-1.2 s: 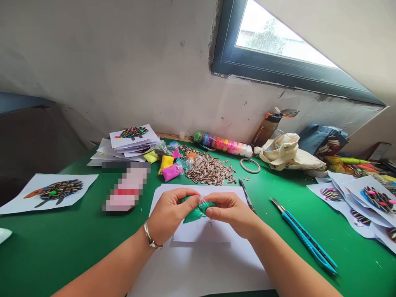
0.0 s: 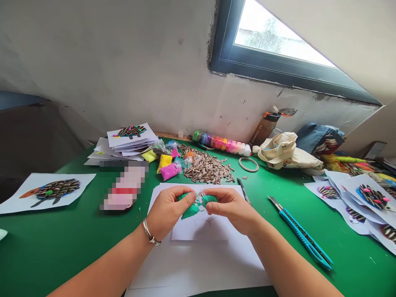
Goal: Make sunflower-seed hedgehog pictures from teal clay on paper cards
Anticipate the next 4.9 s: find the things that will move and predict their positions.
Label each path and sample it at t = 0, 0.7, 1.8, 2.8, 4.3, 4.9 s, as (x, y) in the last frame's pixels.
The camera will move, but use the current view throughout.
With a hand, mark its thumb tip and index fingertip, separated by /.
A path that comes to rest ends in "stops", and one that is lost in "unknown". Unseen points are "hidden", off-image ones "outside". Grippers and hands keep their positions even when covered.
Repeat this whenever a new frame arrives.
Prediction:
teal clay piece: (210, 200) (216, 198) (229, 196) hidden hidden hidden
plastic packet of teal clay: (191, 209) (191, 207) (173, 178) hidden (174, 190) (174, 190)
left hand: (201, 194)/(199, 198) (200, 194)/(199, 195) (178, 182)/(174, 166) (181, 163)/(199, 154) (178, 172)/(199, 164) (164, 178)/(172, 163)
right hand: (207, 208)/(202, 198) (206, 203)/(213, 199) (221, 177)/(217, 175) (174, 205)/(183, 162) (169, 213)/(176, 172) (141, 274)/(141, 203)

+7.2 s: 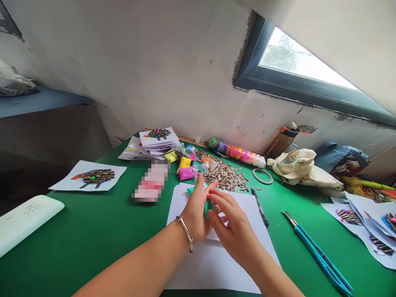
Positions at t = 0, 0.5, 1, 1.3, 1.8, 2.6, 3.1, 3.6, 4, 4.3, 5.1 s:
teal clay piece: (209, 208) (213, 218) (229, 195) (227, 196) (227, 202) (226, 199) (228, 203) stops
left hand: (200, 173)/(219, 181) (205, 175)/(222, 185) (239, 201)/(235, 197) (235, 201)/(232, 202) (234, 200)/(230, 205) (232, 202)/(228, 203) (232, 198)/(226, 203) (234, 202)/(230, 201) (232, 199)/(226, 204) (232, 202)/(226, 207) (233, 197)/(228, 198)
right hand: (212, 212)/(204, 199) (213, 219)/(207, 216) (233, 197)/(229, 195) (231, 195)/(226, 198) (231, 196)/(229, 197) (230, 195)/(224, 195) (233, 195)/(228, 203) (228, 198)/(227, 206) (229, 197)/(227, 208) (232, 195)/(226, 205) (225, 204)/(224, 210)

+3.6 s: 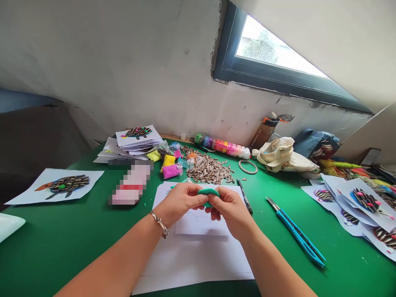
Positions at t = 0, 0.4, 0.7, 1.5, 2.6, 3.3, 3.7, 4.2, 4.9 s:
teal clay piece: (209, 196) (206, 196) (207, 198) (208, 195) (206, 197) (204, 207) (208, 201) stops
left hand: (212, 197)/(210, 196) (211, 194)/(207, 199) (211, 196)/(206, 203) (211, 191)/(209, 193) (211, 198)/(208, 207) (211, 193)/(201, 205) (208, 186)/(207, 197) (211, 199)/(203, 206) (210, 193)/(208, 198)
right hand: (207, 193)/(208, 201) (208, 192)/(207, 204) (210, 190)/(206, 200) (204, 200)/(205, 205) (209, 198)/(207, 203) (208, 196)/(206, 204) (212, 192)/(211, 200) (209, 194)/(208, 191) (218, 183)/(209, 190)

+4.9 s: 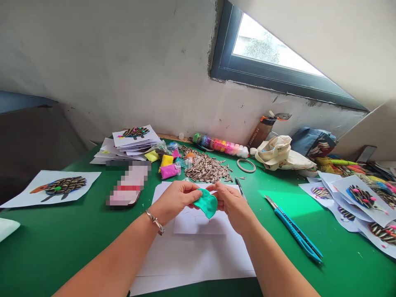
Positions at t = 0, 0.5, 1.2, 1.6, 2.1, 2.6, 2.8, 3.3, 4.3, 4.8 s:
teal clay piece: (207, 203) (207, 201) (204, 203) (203, 204) (204, 205) (204, 199) (205, 200) (204, 192) (207, 189) (210, 190)
left hand: (207, 193)/(206, 198) (207, 194)/(205, 199) (207, 192)/(205, 196) (205, 191)/(200, 202) (206, 192)/(202, 200) (206, 189)/(201, 198) (207, 192)/(200, 200) (203, 182)/(199, 196) (205, 187)/(204, 183) (208, 193)/(204, 196)
right hand: (216, 182)/(207, 190) (212, 184)/(206, 189) (209, 190)/(207, 196) (205, 192)/(205, 202) (203, 194)/(205, 199) (213, 183)/(204, 193) (208, 190)/(208, 197) (212, 189)/(206, 194) (214, 189)/(212, 191) (218, 187)/(215, 190)

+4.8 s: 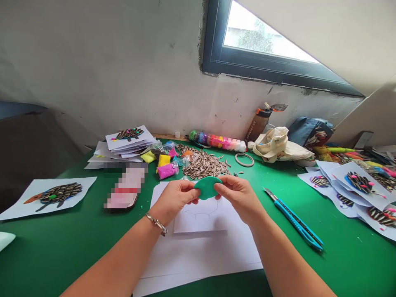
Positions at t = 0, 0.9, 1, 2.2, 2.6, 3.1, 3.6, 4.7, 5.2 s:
teal clay piece: (208, 187) (208, 186) (207, 187) (207, 188) (208, 189) (210, 186) (210, 190) (200, 204) (201, 201)
left hand: (205, 191)/(202, 194) (205, 188)/(202, 191) (206, 191)/(204, 190) (206, 189)/(197, 205) (206, 194)/(202, 204) (207, 192)/(203, 201) (204, 186)/(203, 186) (206, 190)/(202, 196) (206, 187)/(205, 193)
right hand: (215, 184)/(212, 187) (215, 187)/(211, 184) (214, 188)/(210, 183) (216, 182)/(213, 181) (219, 180)/(216, 185) (223, 176)/(210, 181) (214, 184)/(207, 190) (205, 194)/(210, 203) (203, 197)/(202, 204)

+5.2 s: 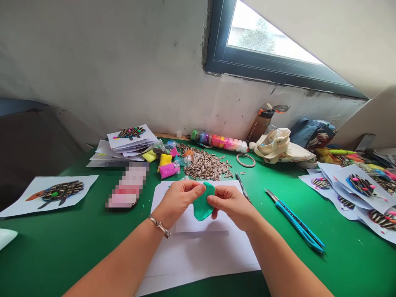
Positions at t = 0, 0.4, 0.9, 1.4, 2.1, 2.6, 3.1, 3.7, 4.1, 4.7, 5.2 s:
teal clay piece: (204, 201) (202, 197) (204, 202) (207, 199) (206, 207) (207, 208) (207, 208) (208, 199) (206, 203) (209, 193) (209, 198)
left hand: (209, 187)/(207, 193) (207, 188)/(203, 187) (210, 191)/(208, 192) (211, 193)/(206, 200) (211, 197)/(206, 204) (212, 199)/(206, 206) (211, 195)/(203, 206) (214, 193)/(209, 199) (213, 193)/(204, 204) (212, 195)/(207, 184) (211, 190)/(207, 184)
right hand: (205, 197)/(204, 203) (204, 200)/(206, 207) (209, 189)/(204, 189) (214, 182)/(211, 186) (210, 188)/(211, 195) (210, 189)/(213, 198) (209, 191)/(210, 196) (212, 187)/(210, 190) (209, 192)/(207, 193) (213, 187)/(212, 187) (212, 188)/(212, 190)

